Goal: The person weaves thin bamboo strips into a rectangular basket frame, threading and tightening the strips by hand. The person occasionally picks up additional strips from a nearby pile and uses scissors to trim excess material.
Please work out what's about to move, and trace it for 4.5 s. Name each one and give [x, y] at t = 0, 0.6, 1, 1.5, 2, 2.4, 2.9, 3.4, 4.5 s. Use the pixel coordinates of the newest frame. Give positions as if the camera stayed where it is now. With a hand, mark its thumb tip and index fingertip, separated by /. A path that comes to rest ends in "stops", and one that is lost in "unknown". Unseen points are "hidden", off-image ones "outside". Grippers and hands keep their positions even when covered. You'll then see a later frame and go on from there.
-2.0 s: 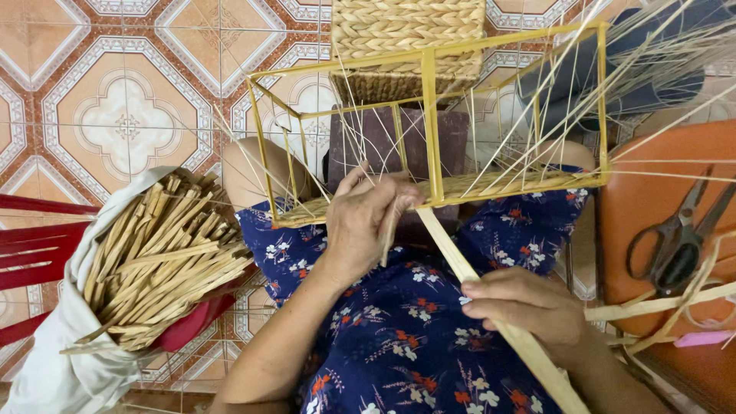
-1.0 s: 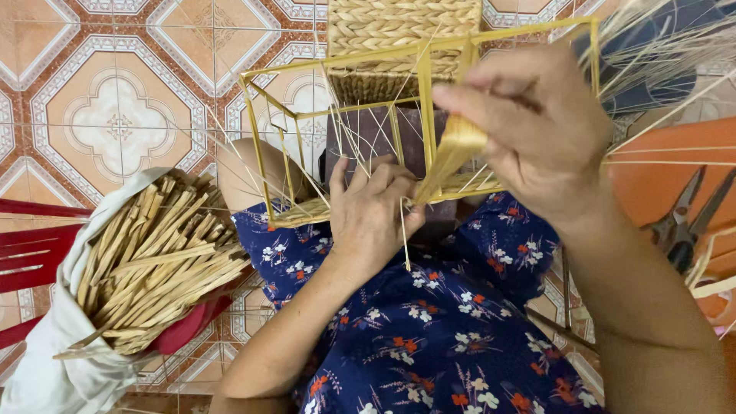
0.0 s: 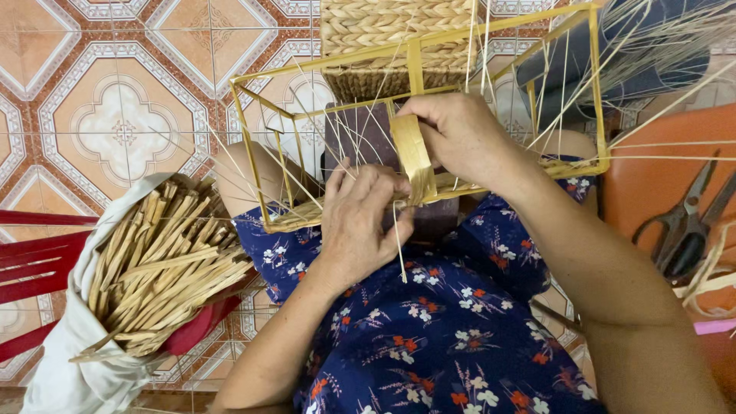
yellow rectangular basket frame with thin ribs: [416, 124] [412, 128] [415, 130] [410, 129] [413, 129] [408, 144] [389, 142] [393, 148] [395, 149]
flat pale weaving strip: [409, 140] [414, 149] [419, 217] [446, 298] [589, 203] [546, 126] [529, 161] [453, 204] [455, 152]
left hand: [408, 213]/[404, 191] [411, 203]/[403, 199] [413, 200]/[399, 192] [413, 201]/[395, 198] [395, 210]/[396, 206] [371, 270]/[349, 251] [416, 184]/[410, 178] [405, 159]/[405, 181] [412, 139]/[417, 166]
right hand: [407, 126]/[397, 124] [421, 218]/[407, 223] [444, 277]/[452, 286] [431, 255]/[417, 239] [534, 203]/[526, 195] [496, 133]/[489, 127] [561, 144]/[598, 80] [500, 222]/[476, 231] [433, 153]/[424, 149]

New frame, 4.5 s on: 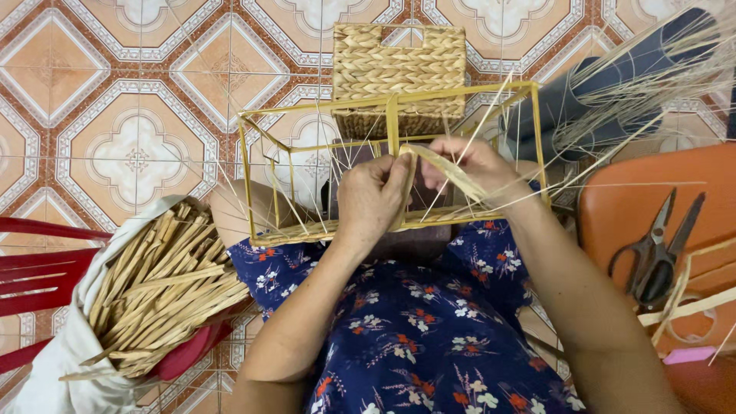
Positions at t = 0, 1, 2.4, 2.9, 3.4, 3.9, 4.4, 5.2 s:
flat pale weaving strip: [446, 169] [431, 174] [415, 199] [442, 304] [468, 324] [462, 143] [415, 134] [428, 171]
left hand: [408, 154]/[412, 180] [405, 230]/[406, 209] [402, 215]/[399, 201] [404, 220]/[400, 206] [399, 235]/[414, 206] [408, 211]/[401, 208] [405, 204]/[399, 204] [418, 234]/[415, 208]
right hand: [427, 171]/[419, 168] [413, 172]/[410, 169] [415, 264]/[408, 256] [427, 265]/[416, 257] [428, 288]/[427, 305] [463, 182]/[451, 173] [415, 158]/[401, 152] [431, 163]/[425, 168]

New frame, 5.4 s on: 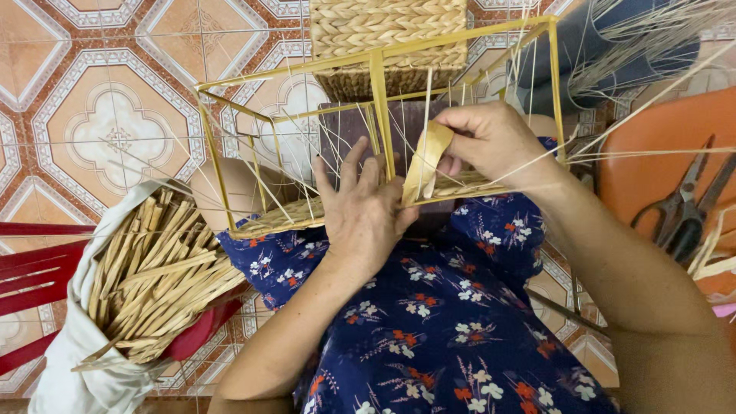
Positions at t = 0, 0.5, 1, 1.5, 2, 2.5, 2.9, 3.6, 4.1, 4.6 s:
flat pale weaving strip: [430, 149] [422, 184] [421, 170] [466, 244] [455, 273] [417, 156] [405, 202] [435, 153] [445, 162] [432, 173]
left hand: [411, 216]/[400, 192] [400, 215]/[404, 189] [408, 199]/[399, 191] [418, 191]/[406, 186] [416, 193]/[412, 191] [419, 194]/[410, 192] [423, 173]/[412, 167] [421, 214]/[416, 193] [417, 216]/[411, 201] [416, 215]/[408, 189]
right hand: [432, 138]/[427, 147] [428, 179]/[419, 168] [427, 222]/[411, 228] [501, 250]/[481, 224] [453, 276]/[450, 295] [568, 158]/[517, 197] [458, 195]/[440, 201] [439, 141]/[426, 137] [452, 145]/[436, 138] [431, 156]/[413, 152]

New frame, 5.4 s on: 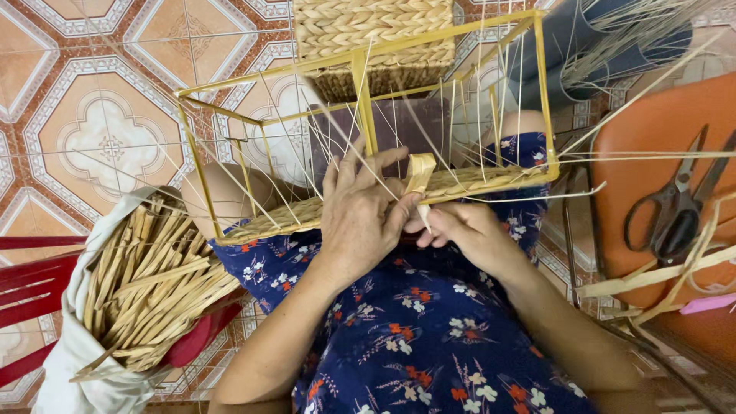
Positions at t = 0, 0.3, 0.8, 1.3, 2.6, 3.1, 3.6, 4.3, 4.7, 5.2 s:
flat pale weaving strip: [421, 178] [458, 250] [490, 248] [457, 223] [423, 134] [434, 158] [439, 161] [431, 183] [434, 210] [458, 254]
left hand: [417, 202]/[406, 200] [422, 202]/[398, 200] [421, 203]/[410, 193] [413, 203]/[413, 192] [420, 169]/[408, 175] [430, 223]/[409, 193] [424, 209]/[418, 188] [415, 192]/[409, 166] [417, 191]/[405, 166] [424, 192]/[425, 192]
right hand: [434, 215]/[417, 224] [496, 296]/[496, 313] [473, 230]/[475, 262] [510, 190]/[485, 180] [427, 133]/[408, 123] [438, 143]/[428, 140] [440, 150]/[427, 149] [508, 192]/[496, 191] [442, 241]/[438, 263] [481, 298]/[484, 314]

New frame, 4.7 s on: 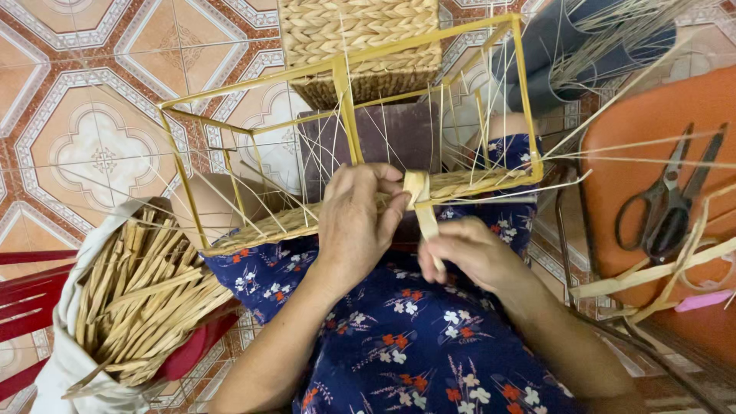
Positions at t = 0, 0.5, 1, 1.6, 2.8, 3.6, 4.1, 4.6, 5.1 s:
flat pale weaving strip: [424, 214] [449, 257] [423, 157] [421, 175] [430, 195] [481, 230] [429, 150] [434, 179] [440, 183]
left hand: [405, 195]/[392, 171] [411, 196]/[413, 197] [422, 195]/[411, 197] [425, 221]/[415, 191] [423, 206]/[412, 196] [421, 223]/[429, 202] [428, 192]/[416, 198] [432, 206]/[422, 196] [435, 212]/[424, 188]
right hand: [433, 245]/[429, 266] [472, 301]/[477, 317] [562, 163]/[534, 198] [428, 160]/[416, 153] [454, 221]/[439, 215] [532, 247]/[525, 280] [494, 175]/[474, 155] [441, 168]/[430, 156] [451, 181]/[438, 170]

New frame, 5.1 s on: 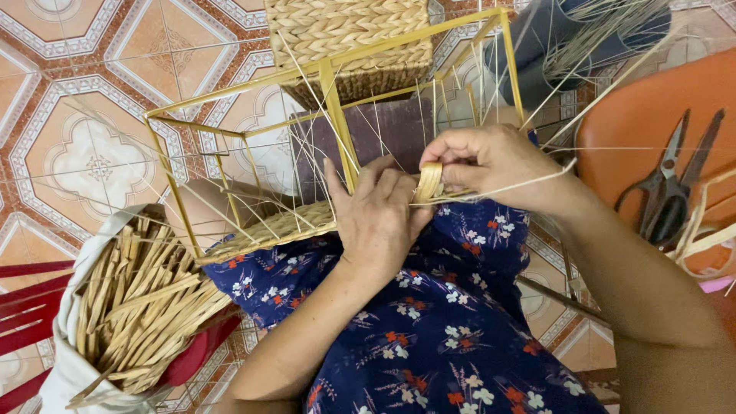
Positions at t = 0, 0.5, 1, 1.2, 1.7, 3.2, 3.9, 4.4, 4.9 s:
flat pale weaving strip: [429, 181] [429, 192] [428, 187] [430, 196] [444, 237] [432, 187] [435, 193] [441, 209] [443, 207]
left hand: [425, 210]/[413, 186] [416, 214]/[411, 188] [413, 192]/[404, 191] [413, 191]/[400, 191] [417, 193]/[423, 192] [432, 201]/[415, 179] [433, 194]/[423, 185] [430, 192]/[416, 186] [426, 198]/[430, 189]
right hand: [440, 177]/[427, 167] [437, 190]/[435, 184] [447, 222]/[440, 216] [444, 215]/[433, 229] [467, 273]/[464, 288] [439, 178]/[433, 171] [480, 200]/[468, 197] [448, 220]/[436, 226] [455, 218]/[444, 241]

